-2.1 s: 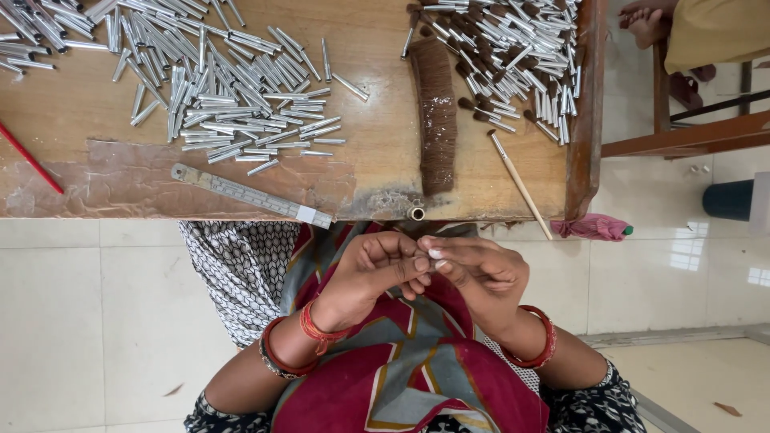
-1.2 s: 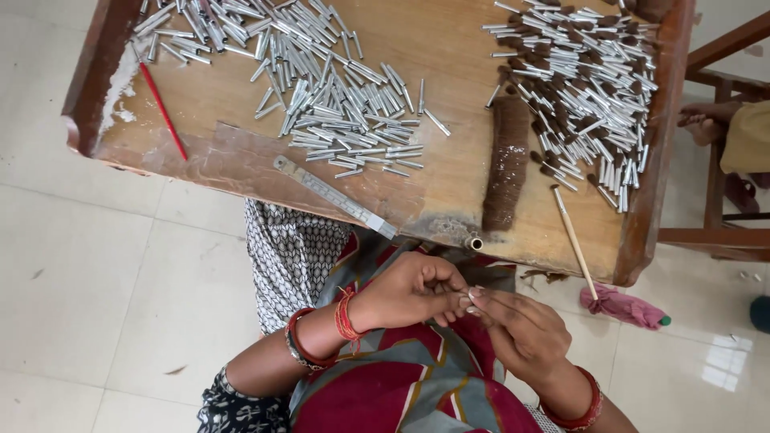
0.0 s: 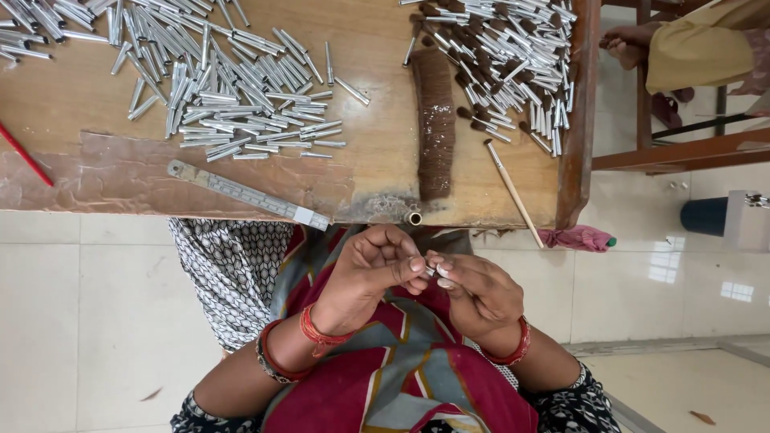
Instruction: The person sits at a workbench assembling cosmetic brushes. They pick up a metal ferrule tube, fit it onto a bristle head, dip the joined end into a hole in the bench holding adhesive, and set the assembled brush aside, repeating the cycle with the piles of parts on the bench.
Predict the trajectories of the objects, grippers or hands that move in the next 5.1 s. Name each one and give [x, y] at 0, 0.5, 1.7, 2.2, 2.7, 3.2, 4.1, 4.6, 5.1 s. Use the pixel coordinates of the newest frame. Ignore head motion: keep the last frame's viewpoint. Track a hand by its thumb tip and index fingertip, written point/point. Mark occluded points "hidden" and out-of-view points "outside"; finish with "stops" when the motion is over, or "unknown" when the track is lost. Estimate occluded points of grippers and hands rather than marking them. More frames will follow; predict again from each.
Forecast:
wooden-handled brush: [514, 194] [514, 194] [514, 194] [514, 194] [514, 194] [514, 194] [458, 262] [471, 251] [517, 188]
silver metal ferrule: [423, 268] [418, 263] [417, 255] [423, 264] [420, 253] [415, 250] [399, 218] [392, 206] [425, 239]
brown bristle tuft: [437, 269] [433, 266] [440, 265] [438, 268] [438, 257] [434, 256] [381, 206] [387, 200] [431, 233]
left hand: [414, 261]/[411, 254] [408, 255]/[403, 250] [407, 255]/[401, 244] [411, 260]/[409, 250] [405, 257]/[399, 249] [416, 259]/[416, 244] [395, 222]/[389, 212] [395, 223]/[392, 209] [419, 253]/[419, 239]
right hand: [449, 274]/[445, 264] [435, 269]/[437, 258] [438, 286]/[450, 235] [443, 277]/[442, 257] [425, 287]/[443, 248] [436, 261]/[441, 244] [449, 257]/[442, 241] [462, 244]/[459, 228] [440, 247]/[439, 230]

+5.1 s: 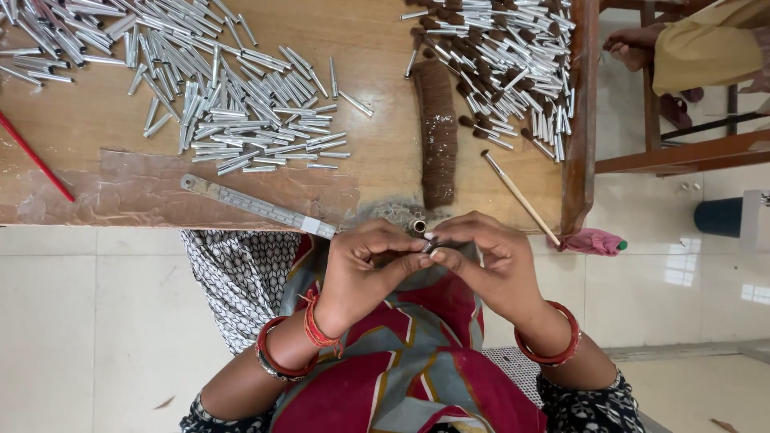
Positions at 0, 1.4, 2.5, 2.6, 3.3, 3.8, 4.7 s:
steel ruler: [259, 207] [259, 207] [267, 208] [267, 208] [274, 202] stops
silver metal ferrule: [428, 247] [407, 259] [365, 243] [366, 243] [411, 248] [411, 263] [523, 138]
brown bristle tuft: [433, 241] [399, 272] [355, 235] [357, 236] [401, 254] [404, 271] [502, 134]
left hand: [422, 261]/[421, 246] [384, 285]/[388, 283] [311, 251]/[317, 224] [309, 252]/[318, 224] [390, 273]/[388, 258] [407, 283]/[403, 276] [437, 197]/[443, 190]
right hand: [442, 254]/[441, 238] [410, 267]/[412, 258] [372, 254]/[359, 237] [373, 255]/[359, 238] [423, 255]/[417, 242] [415, 267]/[415, 264] [482, 231]/[452, 207]

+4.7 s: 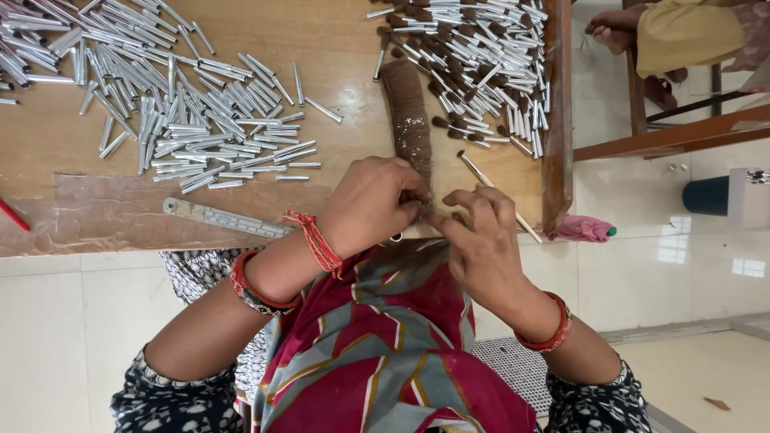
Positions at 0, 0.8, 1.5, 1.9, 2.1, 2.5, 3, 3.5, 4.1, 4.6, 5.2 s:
small brass cup mould: [395, 236] [395, 236] [395, 236] [395, 236] [395, 236] [395, 236] [395, 236] [409, 242] [405, 250] [406, 243] [403, 235]
brown bristle tuft: [426, 214] [428, 214] [422, 227] [421, 242] [413, 258] [422, 287] [414, 258] [412, 241] [402, 250] [403, 244] [400, 236]
left hand: [415, 207]/[421, 199] [418, 206]/[417, 194] [416, 204]/[406, 189] [360, 245]/[346, 232] [392, 277]/[386, 254] [399, 282]/[399, 280] [390, 264]/[387, 257] [396, 255]/[403, 234] [393, 261]/[385, 214] [386, 263]/[380, 204] [392, 261]/[379, 236]
right hand: [463, 237]/[430, 216] [438, 230]/[428, 218] [431, 239]/[422, 219] [429, 251]/[424, 238] [428, 269]/[425, 254] [416, 298]/[419, 265] [433, 267]/[431, 255] [422, 247]/[420, 235] [413, 269]/[410, 242] [409, 252]/[405, 231] [411, 245]/[404, 224]

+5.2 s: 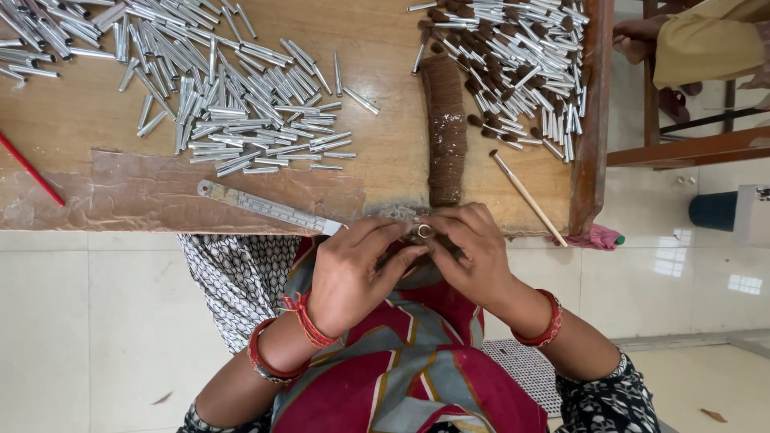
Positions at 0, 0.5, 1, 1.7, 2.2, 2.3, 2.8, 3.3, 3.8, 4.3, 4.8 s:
silver metal ferrule: [326, 166] [326, 166] [326, 166] [326, 166] [326, 166] [326, 166] [326, 166] [326, 166] [367, 212] [412, 262] [427, 274]
brown bristle tuft: [423, 230] [425, 231] [426, 227] [438, 231] [435, 266] [434, 267] [438, 270] [420, 278] [426, 264] [432, 269] [439, 276]
left hand: [415, 254]/[404, 229] [421, 252]/[409, 230] [415, 240]/[410, 224] [420, 259]/[409, 230] [423, 270]/[432, 270] [422, 269]/[430, 271] [418, 270]/[417, 270] [417, 280]/[418, 280] [325, 180]/[319, 181] [415, 266]/[424, 250] [418, 262]/[416, 262]
right hand: [431, 240]/[427, 218] [432, 244]/[426, 219] [431, 249]/[430, 210] [452, 235]/[449, 227] [450, 268]/[444, 260] [448, 270]/[443, 259] [440, 282]/[437, 251] [430, 286]/[425, 267] [444, 267]/[436, 256] [447, 275]/[445, 264] [447, 279]/[448, 269]

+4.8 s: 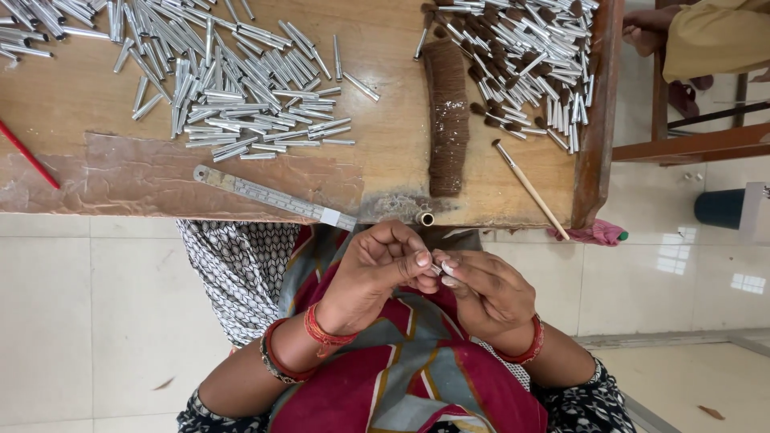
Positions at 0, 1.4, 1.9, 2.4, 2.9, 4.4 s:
silver metal ferrule: [430, 267] [423, 250] [430, 261] [429, 252] [403, 226] [424, 227]
brown bristle tuft: [442, 269] [449, 262] [445, 266] [448, 255] [425, 233] [433, 219]
left hand: [420, 255]/[419, 255] [412, 251]/[407, 239] [418, 256]/[416, 249] [415, 255]/[410, 247] [405, 235]/[406, 221] [423, 244]/[420, 227]
right hand: [449, 273]/[451, 262] [444, 279]/[453, 235] [451, 274]/[447, 253] [441, 278]/[451, 246] [495, 202]/[502, 182] [477, 218]/[480, 203]

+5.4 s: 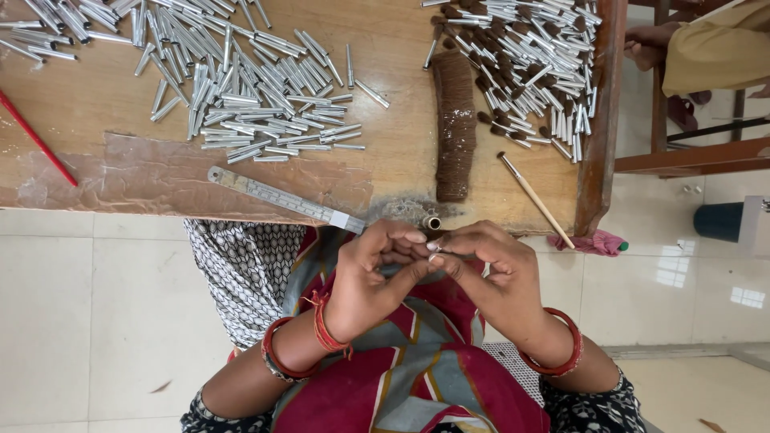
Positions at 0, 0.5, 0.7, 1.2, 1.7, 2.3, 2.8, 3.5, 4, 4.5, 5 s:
steel ruler: [286, 200] [269, 200] [270, 200] [274, 198] [291, 190] stops
silver metal ferrule: [436, 250] [393, 251] [380, 244] [369, 238] [536, 166] [523, 156] stops
brown bristle tuft: [427, 251] [375, 245] [361, 237] [353, 228] [526, 152] [508, 138] stops
brown bristle tuft: hidden hidden hidden hidden hidden [464, 205] [464, 205] [461, 218] [455, 225] [450, 247] [459, 276]
left hand: [429, 264]/[421, 240] [340, 251]/[340, 231] [315, 243]/[323, 216] [319, 243]/[329, 217] [403, 208]/[405, 191] [452, 196]/[462, 188] [454, 202]/[455, 184] [455, 189]/[458, 175] [419, 200]/[410, 181] [440, 270]/[437, 242] [441, 271]/[441, 269]
right hand: [442, 262]/[445, 247] [407, 261]/[397, 243] [392, 253]/[381, 238] [381, 250]/[370, 233] [536, 171]/[538, 155] [495, 225]/[468, 201] [467, 223]/[468, 213] [472, 235]/[465, 221] [470, 239]/[461, 218] [464, 261]/[463, 251] [446, 284]/[458, 250]

